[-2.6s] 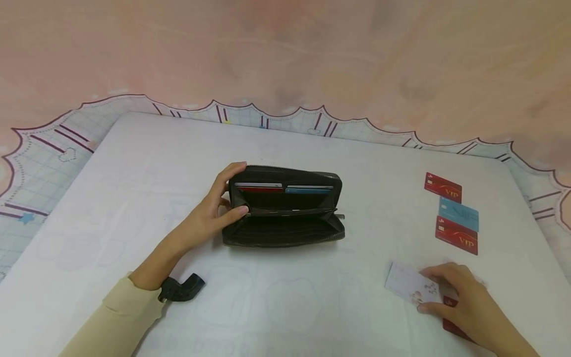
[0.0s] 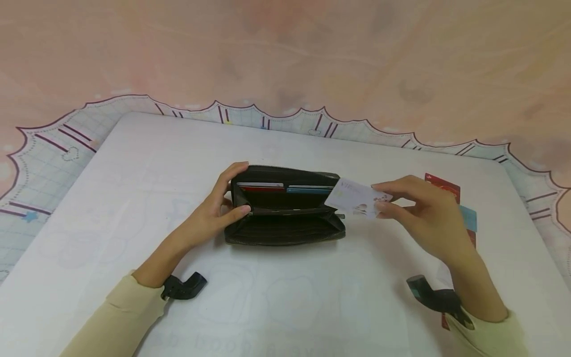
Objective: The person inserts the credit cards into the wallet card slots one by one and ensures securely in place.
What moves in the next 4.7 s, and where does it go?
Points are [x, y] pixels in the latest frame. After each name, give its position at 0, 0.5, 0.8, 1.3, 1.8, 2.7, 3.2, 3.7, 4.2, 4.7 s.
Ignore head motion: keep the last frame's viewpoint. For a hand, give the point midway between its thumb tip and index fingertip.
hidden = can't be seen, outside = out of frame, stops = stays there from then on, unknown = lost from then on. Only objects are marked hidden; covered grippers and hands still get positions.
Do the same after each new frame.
white floral card: [357, 199] [315, 179] [300, 174] [286, 170] [284, 174] [264, 174] [262, 176] stops
right hand: [370, 198] [327, 176] [310, 171] [293, 166] [289, 166] [274, 171] [272, 175] stops

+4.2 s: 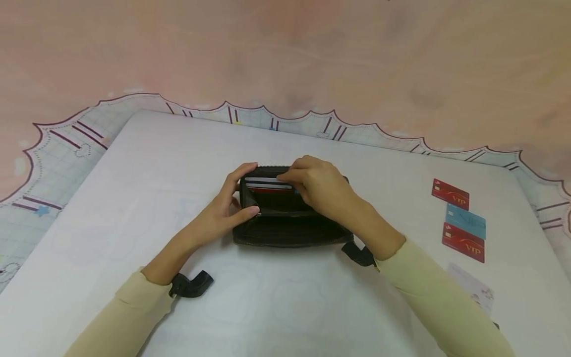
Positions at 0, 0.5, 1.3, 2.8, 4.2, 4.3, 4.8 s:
right hand: [280, 180] [283, 180] [280, 178] [268, 181] [411, 213] [427, 223] [470, 260]

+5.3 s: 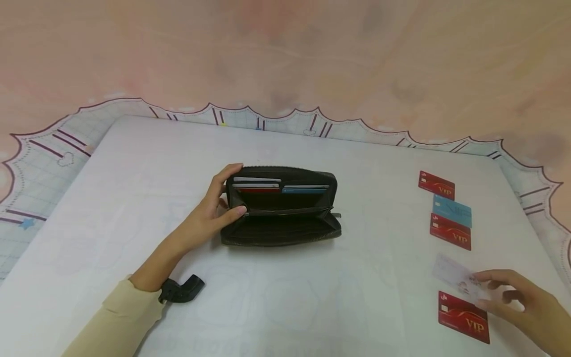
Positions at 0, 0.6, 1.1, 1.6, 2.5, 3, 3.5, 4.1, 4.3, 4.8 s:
red VIP card: [463, 316] [463, 316] [463, 314] [462, 314] [468, 305] [446, 252] [396, 208] [368, 181] [361, 174] [338, 167]
right hand: [467, 287] [469, 324] [465, 319] [462, 318] [479, 301] [463, 242] [416, 203] [385, 178] [376, 172] [352, 163]

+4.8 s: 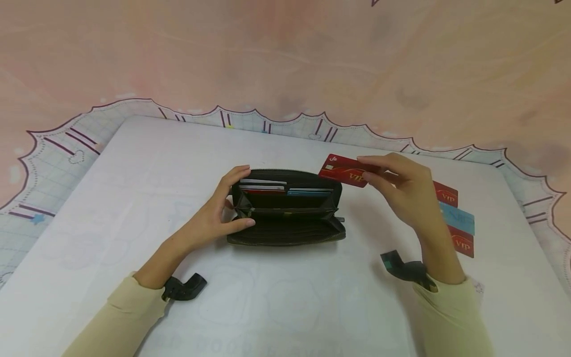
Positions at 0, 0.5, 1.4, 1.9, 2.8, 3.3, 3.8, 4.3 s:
red VIP card: [345, 171] [322, 168] [306, 179] [313, 176] [310, 179] stops
right hand: [357, 167] [332, 163] [313, 172] [320, 171] stops

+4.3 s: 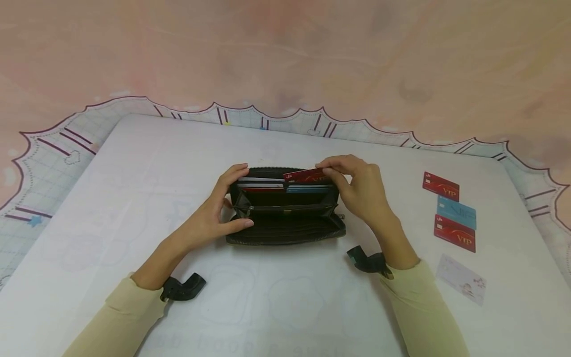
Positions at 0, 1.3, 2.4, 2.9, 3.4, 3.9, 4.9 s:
right hand: [317, 169] [323, 174] [324, 178] [324, 178] [329, 178] [331, 179] [369, 212]

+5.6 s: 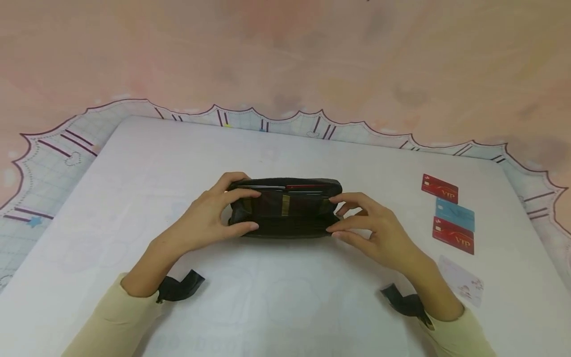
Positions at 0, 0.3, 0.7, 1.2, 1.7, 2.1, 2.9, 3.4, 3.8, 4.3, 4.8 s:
right hand: [326, 234] [329, 230] [401, 213] [457, 226] [464, 234] [455, 234] [462, 274] [461, 279] [461, 278] [459, 278] [468, 275]

